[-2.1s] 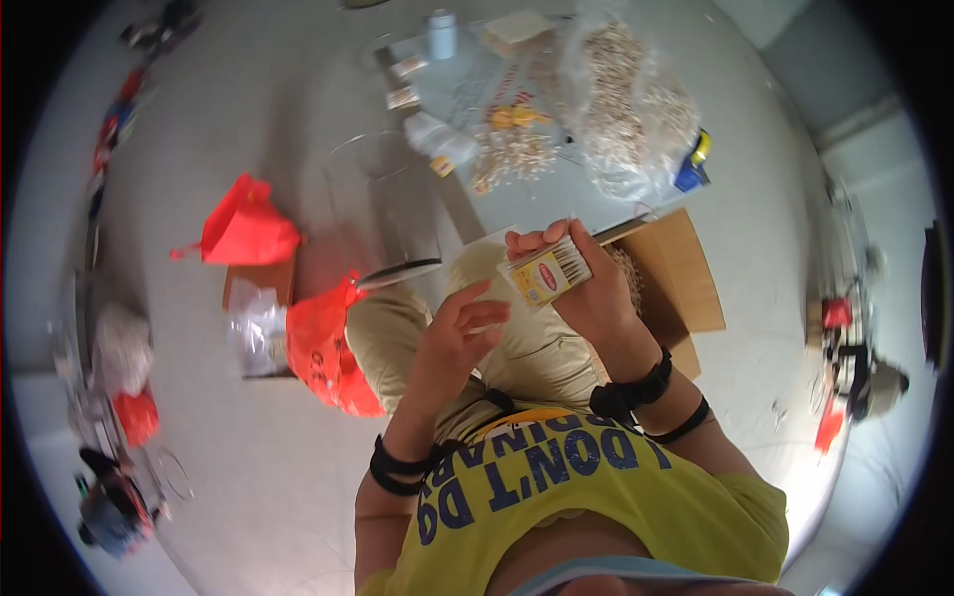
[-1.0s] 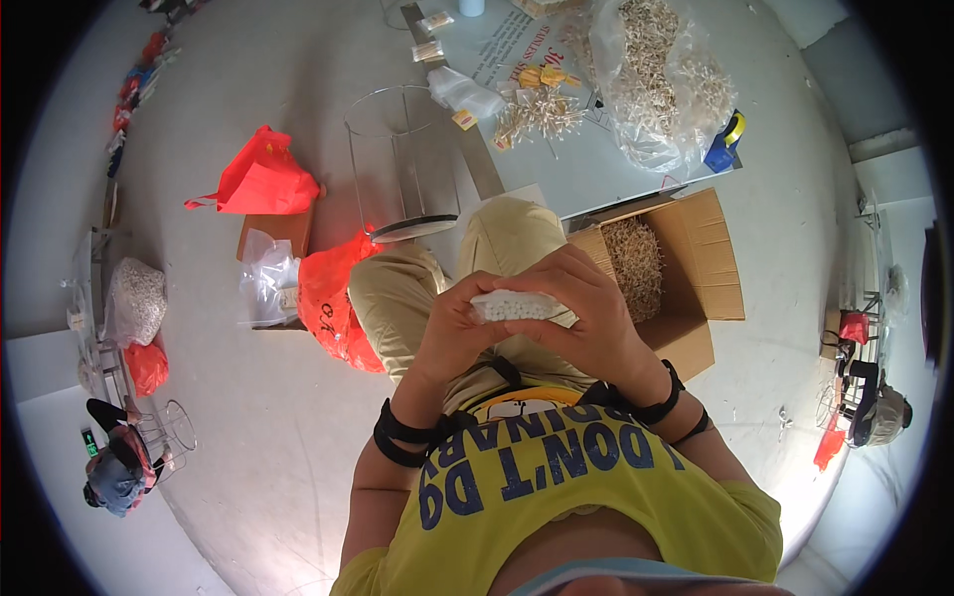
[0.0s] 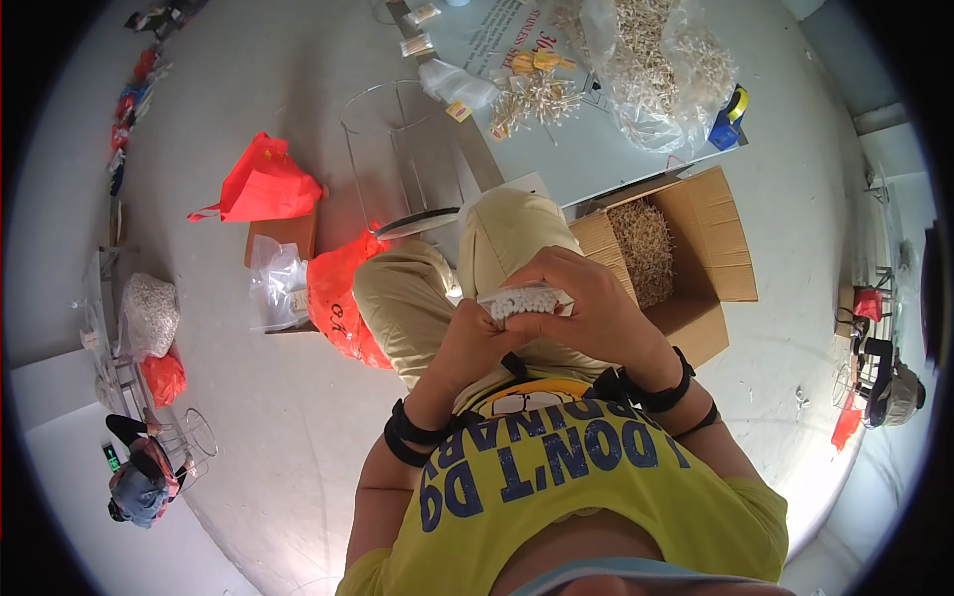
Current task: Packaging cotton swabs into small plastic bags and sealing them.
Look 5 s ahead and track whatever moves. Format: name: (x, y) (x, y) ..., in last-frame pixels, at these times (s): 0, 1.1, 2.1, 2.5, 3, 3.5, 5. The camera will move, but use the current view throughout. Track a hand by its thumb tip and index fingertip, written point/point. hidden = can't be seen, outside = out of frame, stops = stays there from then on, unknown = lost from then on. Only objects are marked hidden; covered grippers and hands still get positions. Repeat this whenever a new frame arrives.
filled swab packet with yellow label: (526, 304) (638, 305) (638, 305) (638, 305) (641, 314) (627, 320) (618, 242)
left hand: (535, 325)/(535, 311) (725, 483)/(734, 450) (643, 268)/(668, 252) (615, 205)/(650, 165) (621, 184)/(651, 170) (627, 186)/(658, 170) (402, 278)/(392, 252)
right hand: (516, 327)/(519, 292) (678, 257)/(679, 257) (605, 281)/(602, 278) (622, 329)/(620, 329) (618, 324)/(622, 326) (626, 321)/(617, 326) (624, 249)/(613, 243)

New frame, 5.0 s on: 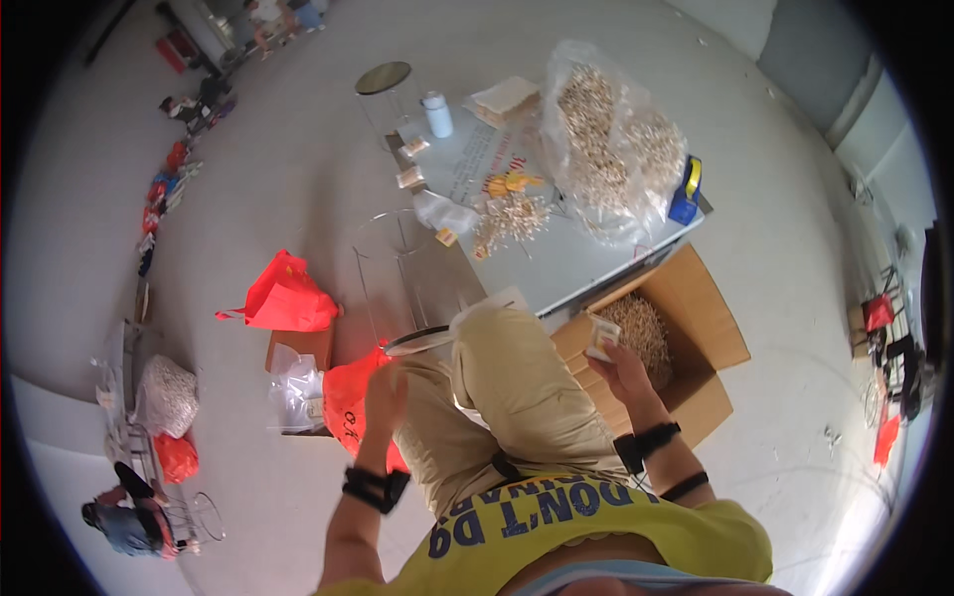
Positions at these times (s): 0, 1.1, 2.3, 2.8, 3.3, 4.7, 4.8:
filled swab packet with yellow label: (602, 337) (461, 148) stops
left hand: (406, 380)/(397, 357) (447, 414)/(429, 393) (411, 381)/(404, 376) (411, 376)/(403, 374) (450, 335)/(472, 329) (399, 388)/(379, 377) (392, 396)/(373, 386)
right hand: (605, 342)/(596, 338) (743, 371)/(737, 359) (484, 195)/(481, 184) (470, 167)/(464, 155) (531, 381)/(494, 345) (506, 394)/(511, 398) (503, 406)/(508, 410)

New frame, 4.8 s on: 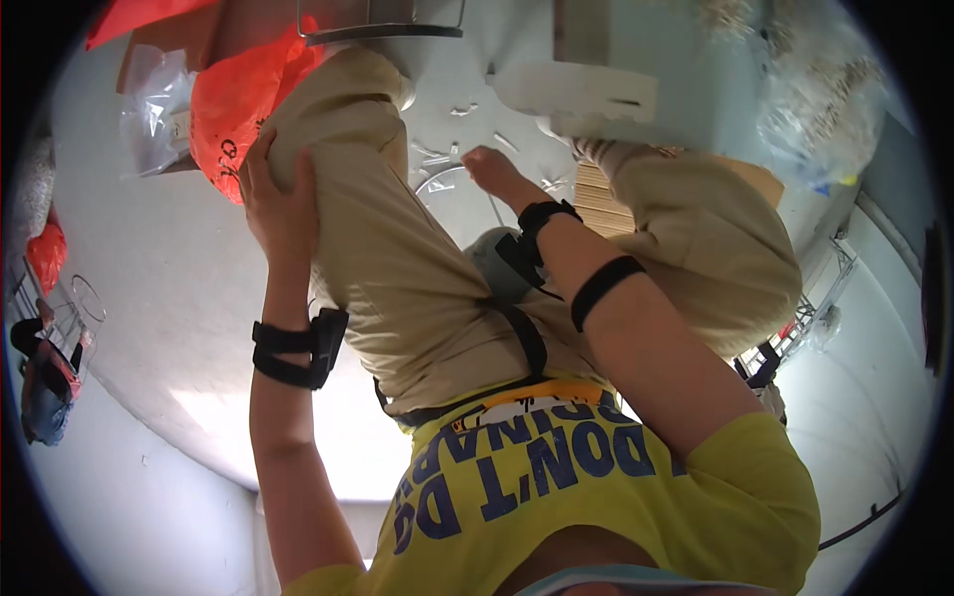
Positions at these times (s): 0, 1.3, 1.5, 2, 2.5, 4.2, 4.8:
small clear plastic bag: hidden hidden hidden (294, 264) (450, 425) (605, 398) (614, 373)
left hand: (320, 142)/(283, 116) (375, 212)/(376, 211) (375, 231)/(376, 231) (294, 265)/(295, 266) (387, 439)/(425, 438) (568, 418)/(568, 397) (536, 394)/(557, 386)
right hand: (477, 155)/(479, 160) (498, 157)/(494, 165) (500, 165)/(496, 174) (496, 190)/(485, 189) (561, 422)/(526, 373) (613, 417)/(594, 397) (590, 400)/(599, 386)

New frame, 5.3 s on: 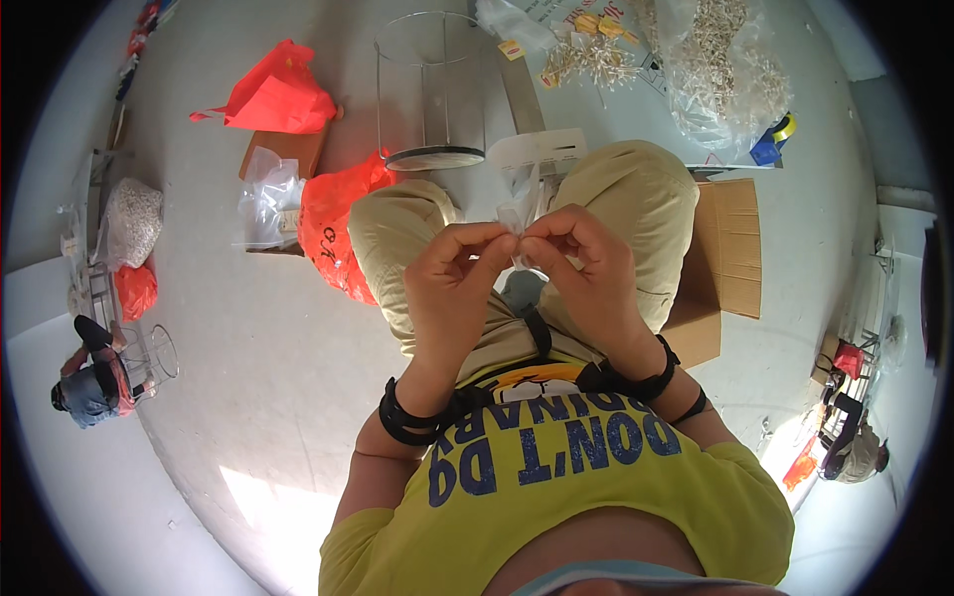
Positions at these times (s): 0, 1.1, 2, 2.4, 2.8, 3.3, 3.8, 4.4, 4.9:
small clear plastic bag: (520, 212) (520, 230) (523, 230) (521, 231) (521, 232) stops

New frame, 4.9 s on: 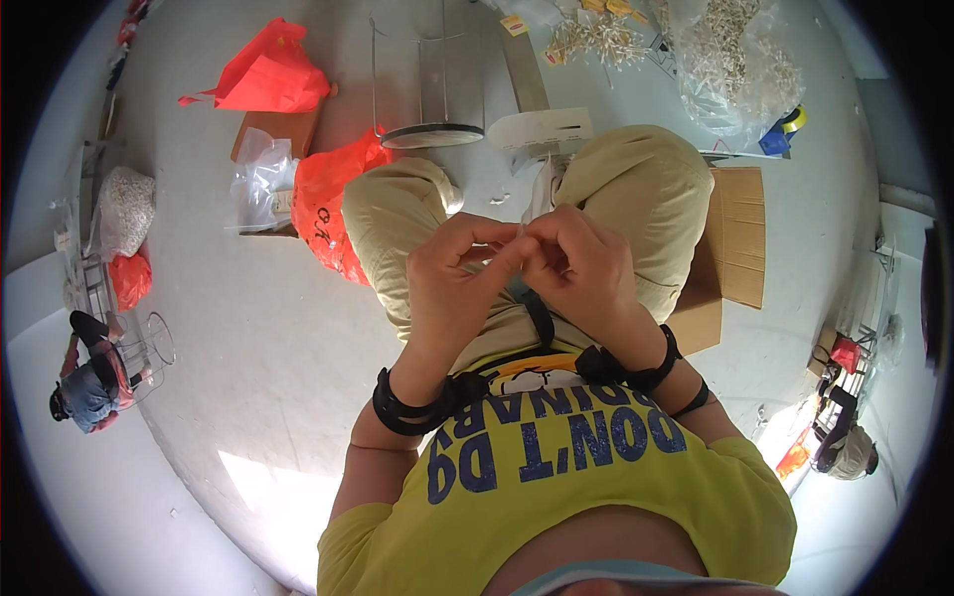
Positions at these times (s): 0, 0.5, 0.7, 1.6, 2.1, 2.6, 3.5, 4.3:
small clear plastic bag: (523, 226) (520, 223) (504, 219) (510, 236) (499, 227) (496, 224) (492, 232) (477, 166)
left hand: (519, 241)/(515, 230) (514, 237)/(505, 237) (515, 237)/(500, 215) (513, 257)/(513, 202) (505, 241)/(511, 183) (505, 247)/(510, 179) (511, 252)/(512, 203) (479, 183)/(466, 154)
right hand: (527, 245)/(537, 238) (521, 245)/(531, 227) (518, 238)/(526, 215) (517, 260)/(520, 248) (506, 248)/(497, 214) (511, 249)/(500, 205) (514, 243)/(514, 236) (541, 170)/(528, 131)

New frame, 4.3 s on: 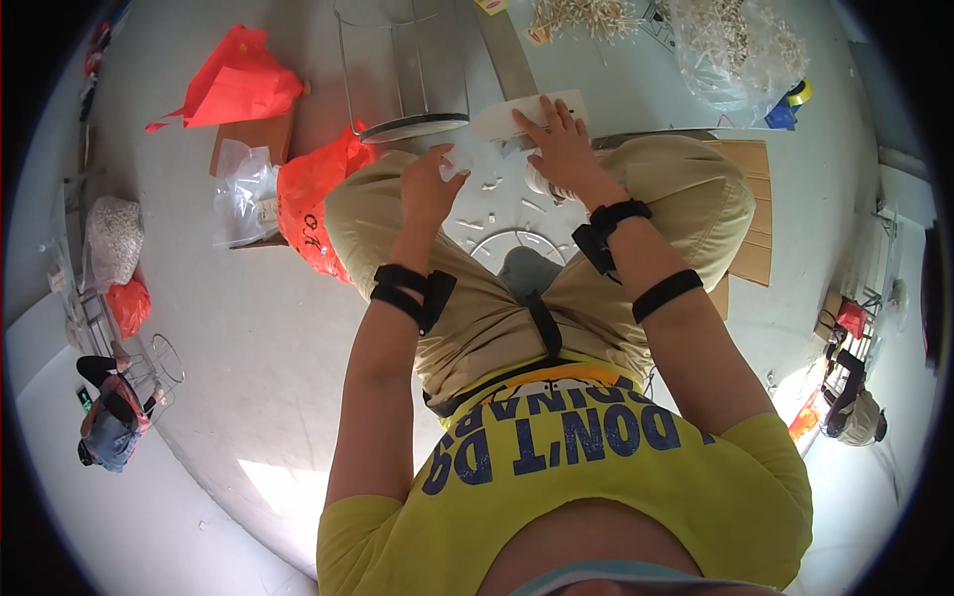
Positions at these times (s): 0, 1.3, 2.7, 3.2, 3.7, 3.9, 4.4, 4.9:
small clear plastic bag: (464, 158) (491, 121) (516, 125) (525, 143) stops
wooden cotton swab: hidden hidden hidden hidden hidden hidden (581, 48) (553, 144)
left hand: (468, 176)/(451, 147) (502, 143)/(492, 101) (522, 149)/(509, 105) (525, 175)/(515, 121) (527, 168)/(518, 118) stops
right hand: (533, 155)/(516, 115) (524, 155)/(523, 108) (616, 78)/(621, 62) (619, 97)/(623, 92) (570, 158)/(556, 143) (565, 168)/(548, 156) (586, 55)/(588, 38) (586, 146)/(573, 133)

